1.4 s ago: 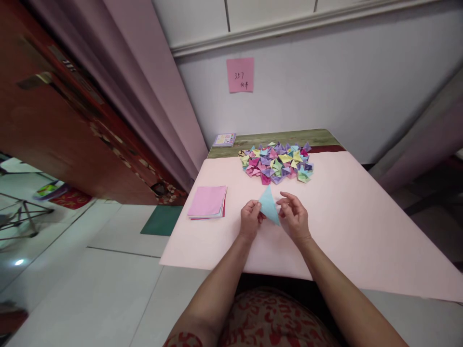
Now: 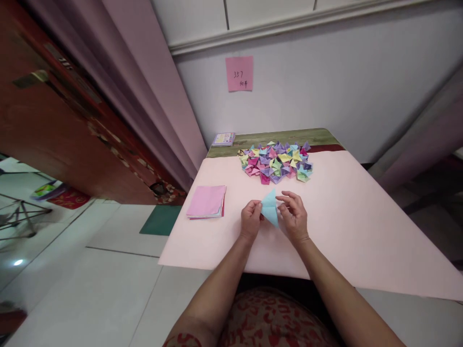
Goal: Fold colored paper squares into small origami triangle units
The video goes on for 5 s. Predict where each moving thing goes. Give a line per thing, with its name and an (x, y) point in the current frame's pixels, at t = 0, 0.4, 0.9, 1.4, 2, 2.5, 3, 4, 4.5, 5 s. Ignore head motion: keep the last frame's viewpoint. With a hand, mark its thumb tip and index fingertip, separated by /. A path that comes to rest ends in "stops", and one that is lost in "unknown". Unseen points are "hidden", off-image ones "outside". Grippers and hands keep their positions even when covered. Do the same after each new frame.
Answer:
light blue origami paper: (270, 207) (270, 207) (265, 203) (269, 201) (278, 203) (267, 196) (269, 206) stops
left hand: (262, 204)/(263, 207) (263, 204)/(264, 207) (258, 202)/(257, 200) (258, 201)/(261, 201) (265, 204)/(269, 205) (261, 203)/(265, 208) (268, 206)/(266, 209) (269, 208)/(266, 206) (269, 208)/(265, 209) (272, 210)/(268, 210)
right hand: (281, 206)/(278, 198) (281, 206)/(276, 199) (266, 218)/(268, 208) (266, 213)/(266, 208) (272, 209)/(277, 191) (278, 204)/(286, 189) (273, 208)/(273, 211) (282, 205)/(279, 195) (285, 206)/(280, 198) (280, 209)/(275, 201)

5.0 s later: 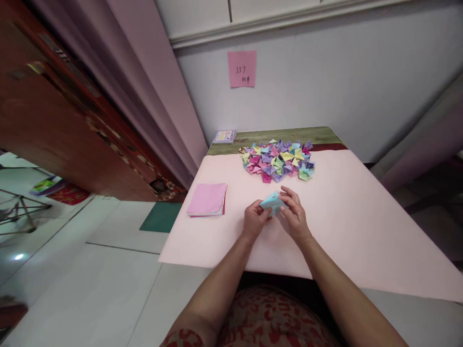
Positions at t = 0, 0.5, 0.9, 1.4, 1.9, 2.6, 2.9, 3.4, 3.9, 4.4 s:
left hand: (274, 209)/(270, 209) (265, 203)/(266, 206) (271, 206)/(268, 205) (271, 206)/(265, 202) (271, 208)/(267, 204) (272, 208)/(268, 207) (273, 208)/(269, 208) (268, 205)/(267, 205) stops
right hand: (282, 208)/(276, 200) (272, 209)/(271, 206) (274, 207)/(273, 202) (275, 208)/(274, 204) (274, 208)/(277, 193) (276, 207)/(279, 195) (275, 208)/(271, 204) (271, 210)/(269, 206) (276, 205)/(280, 193) (273, 208)/(275, 205)

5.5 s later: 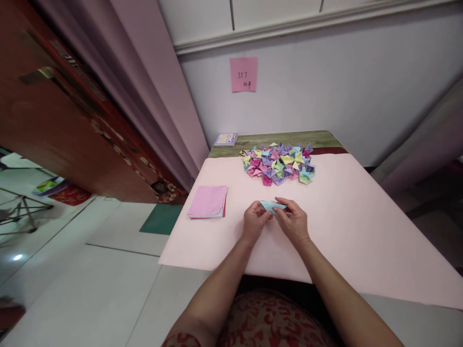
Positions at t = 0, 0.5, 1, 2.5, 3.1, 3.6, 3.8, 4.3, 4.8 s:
light blue origami paper: (271, 206) (266, 204) (267, 206) (272, 208) (270, 206) (272, 207) (272, 210) (275, 212) (277, 199)
left hand: (274, 211)/(268, 207) (269, 210)/(263, 202) (267, 211)/(262, 202) (270, 212)/(269, 201) (270, 212)/(267, 201) (272, 210)/(269, 202) (266, 207)/(271, 206) (274, 215)/(275, 216) (276, 198)/(275, 203)
right hand: (276, 208)/(277, 199) (276, 208)/(272, 203) (276, 207)/(277, 206) (274, 211)/(277, 210) (271, 211)/(272, 208) (276, 209)/(274, 212) (275, 212)/(273, 214) (279, 211)/(278, 214) (281, 199)/(283, 205)

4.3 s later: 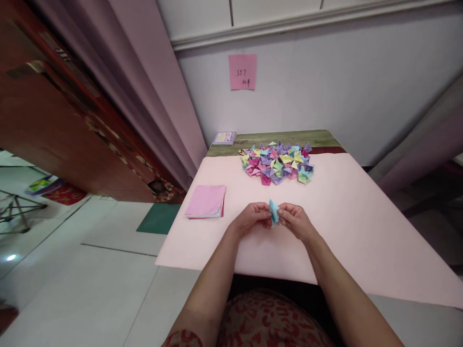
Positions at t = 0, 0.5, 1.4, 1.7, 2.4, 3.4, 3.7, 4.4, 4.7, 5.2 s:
light blue origami paper: (273, 212) (275, 198) (273, 190) stops
left hand: (272, 215)/(274, 215) (274, 198)/(274, 202) (268, 189)/(270, 195) (270, 189)/(269, 194) (274, 193)/(270, 194) (275, 195)/(274, 193) (272, 190)/(272, 194) (272, 192)/(268, 193) (270, 190)/(271, 194) (275, 194)/(271, 196)
right hand: (277, 211)/(277, 214) (280, 198)/(281, 205) (278, 189)/(280, 195) (277, 190)/(279, 196) (273, 192)/(273, 189) (274, 194)/(276, 192) (274, 193)/(275, 189) (273, 193)/(273, 194) (275, 192)/(275, 195) (276, 191)/(276, 188)

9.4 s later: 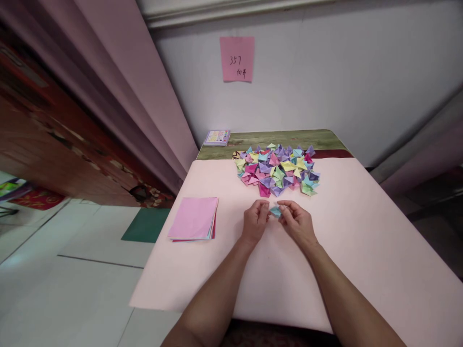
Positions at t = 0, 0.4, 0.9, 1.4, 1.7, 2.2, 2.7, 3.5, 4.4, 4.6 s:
light blue origami paper: (276, 211) (284, 218) (282, 220) (280, 218) (277, 214) (278, 213) (276, 213) (278, 213) (271, 215) (251, 203)
left hand: (268, 205)/(270, 205) (262, 204)/(265, 205) (285, 224)/(286, 218) (272, 219)/(276, 219) (268, 213)/(272, 215) (277, 216)/(276, 216) (270, 217)/(276, 212) (276, 214)/(277, 213) (265, 215)/(268, 216) (246, 203)/(249, 203)
right hand: (281, 207)/(278, 203) (297, 202)/(292, 202) (286, 212)/(284, 210) (286, 210)/(288, 214) (286, 213)/(285, 210) (287, 216)/(280, 212) (287, 215)/(281, 214) (287, 214)/(280, 214) (286, 220)/(280, 211) (288, 219)/(283, 215)

